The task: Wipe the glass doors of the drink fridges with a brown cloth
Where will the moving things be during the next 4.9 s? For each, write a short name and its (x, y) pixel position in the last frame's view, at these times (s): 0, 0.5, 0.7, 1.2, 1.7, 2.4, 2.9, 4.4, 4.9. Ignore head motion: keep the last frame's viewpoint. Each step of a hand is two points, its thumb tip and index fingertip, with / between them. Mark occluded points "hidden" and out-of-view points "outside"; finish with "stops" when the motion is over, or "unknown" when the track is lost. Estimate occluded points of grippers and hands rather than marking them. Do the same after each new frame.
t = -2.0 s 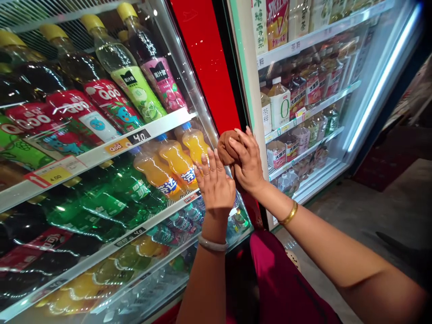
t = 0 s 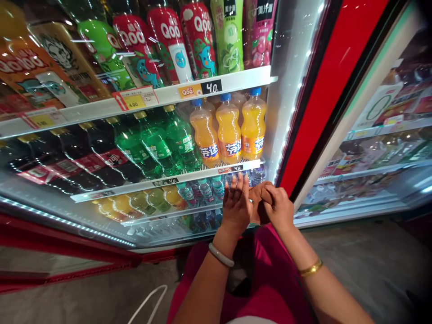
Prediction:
brown cloth: (259, 197) (246, 198) (247, 188) (233, 195) (224, 199) (199, 205) (196, 205) (179, 215) (175, 220)
left hand: (245, 199)/(246, 179) (233, 204)/(232, 184) (228, 204)/(227, 184) (216, 206)/(214, 187) (205, 212)/(200, 191) (208, 214)/(199, 198) (203, 212)/(193, 197) (180, 226)/(174, 207) (168, 227)/(165, 207)
right hand: (268, 196)/(266, 184) (252, 201)/(249, 189) (256, 194)/(254, 179) (238, 196)/(240, 182) (230, 200)/(232, 185) (211, 205)/(210, 193) (201, 209)/(204, 197) (182, 216)/(177, 203) (176, 214)/(173, 208)

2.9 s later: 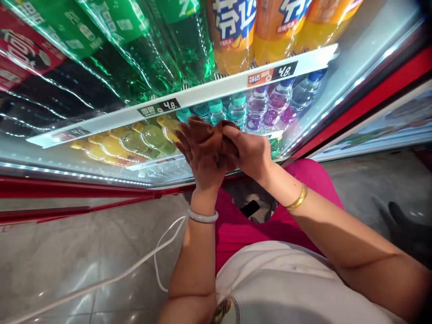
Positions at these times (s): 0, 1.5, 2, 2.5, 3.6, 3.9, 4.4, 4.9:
brown cloth: (212, 140) (190, 153) (185, 161) (190, 159) (229, 143) (236, 116) (255, 100) hidden
left hand: (221, 149)/(205, 129) (194, 167)/(180, 142) (178, 170)/(165, 144) (185, 168)/(149, 149) (225, 159)/(213, 139) (231, 153)/(218, 132) (245, 141)/(266, 96) unknown
right hand: (222, 144)/(223, 128) (196, 155)/(184, 136) (185, 153)/(178, 146) (190, 158)/(184, 148) (245, 147)/(235, 138) (252, 134)/(244, 115) (260, 110)/(260, 81) unknown

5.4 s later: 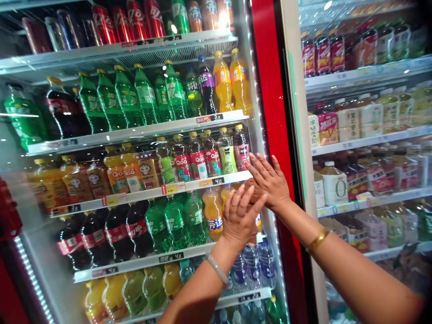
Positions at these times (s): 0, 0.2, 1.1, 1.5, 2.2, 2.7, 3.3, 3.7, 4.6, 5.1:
brown cloth: (252, 198) (235, 176) (249, 183) (240, 189) (253, 191) (254, 193) (239, 200) (229, 196) (214, 206) (213, 188)
left hand: (249, 205)/(263, 191) (238, 186)/(241, 168) (248, 184)/(249, 172) (239, 188)/(241, 177) (246, 200)/(252, 183) (247, 197)/(251, 180) (231, 197)/(238, 186) (227, 195)/(229, 186) (211, 203)/(213, 191) (213, 190)/(212, 176)
right hand: (249, 180)/(245, 162) (254, 175)/(251, 157) (254, 174)/(252, 155) (253, 175)/(253, 156) (253, 175)/(253, 157) (254, 175)/(252, 156) (254, 175)/(250, 155) (252, 176)/(250, 156) (228, 185)/(221, 167) (228, 185)/(222, 168)

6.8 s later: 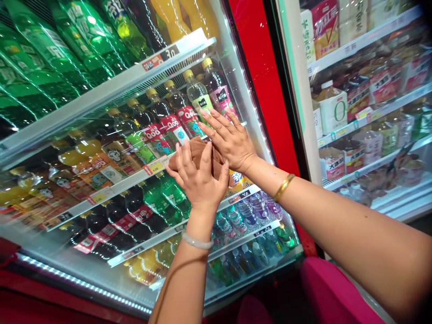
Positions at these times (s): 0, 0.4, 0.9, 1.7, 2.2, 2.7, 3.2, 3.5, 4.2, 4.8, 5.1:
brown cloth: (199, 156) (196, 145) (185, 142) (220, 184) (198, 175) (141, 164) (117, 179) (118, 146) (156, 163) (165, 176) (154, 160)
left hand: (223, 164)/(209, 145) (214, 159)/(204, 140) (200, 154)/(185, 135) (224, 191)/(224, 179) (208, 178)/(205, 165) (148, 171)/(133, 157) (134, 182)/(98, 177) (139, 157)/(105, 138) (166, 169)/(143, 153) (174, 182)/(160, 169) (162, 169)/(146, 155)
right hand: (213, 141)/(194, 123) (212, 140)/(194, 124) (214, 140)/(197, 125) (215, 145)/(196, 126) (213, 150)/(197, 128) (156, 144)/(122, 119) (159, 147)/(123, 120) (159, 146)/(124, 121) (161, 147)/(125, 123) (161, 148)/(129, 125) (159, 148)/(132, 124)

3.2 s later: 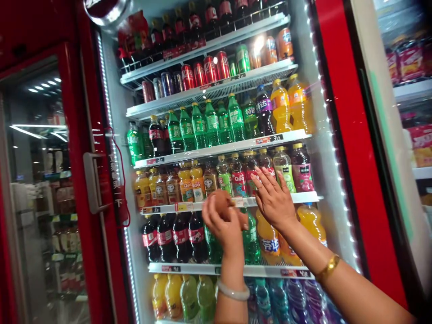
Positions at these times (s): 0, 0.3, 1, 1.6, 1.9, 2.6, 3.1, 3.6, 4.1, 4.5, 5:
brown cloth: (223, 204) (234, 183) (251, 204) (251, 216) (249, 200) (245, 213) (245, 230) (238, 210) (244, 219) (217, 211) (226, 213)
left hand: (229, 210)/(218, 199) (240, 194)/(234, 178) (252, 210)/(250, 195) (253, 223)/(253, 209) (248, 208)/(249, 196) (243, 218)/(244, 209) (244, 234)/(247, 228) (236, 220)/(237, 206) (253, 225)/(245, 214) (220, 219)/(221, 206) (233, 221)/(233, 212)
right hand: (255, 192)/(252, 174) (255, 192)/(253, 175) (256, 193)/(253, 176) (257, 194)/(251, 176) (255, 193)/(252, 176) (252, 204)/(254, 187) (254, 206)/(251, 189) stops

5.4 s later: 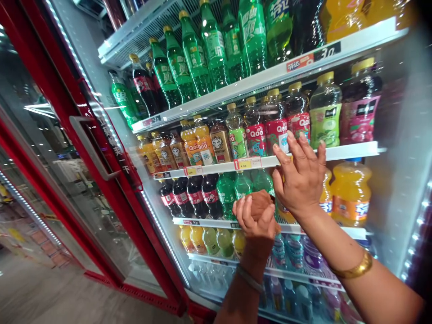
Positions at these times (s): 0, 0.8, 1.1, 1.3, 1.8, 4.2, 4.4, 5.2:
brown cloth: (261, 206) (249, 187) (261, 217) (257, 192) (273, 203) hidden (298, 219) (310, 185)
left hand: (267, 212)/(273, 207) (259, 196)/(260, 188) (271, 221)/(271, 215) (264, 203)/(267, 195) unknown
right hand: (277, 167)/(275, 143) (273, 201)/(272, 184) (277, 203)/(271, 185) (281, 205)/(277, 187) (276, 228)/(265, 218) unknown

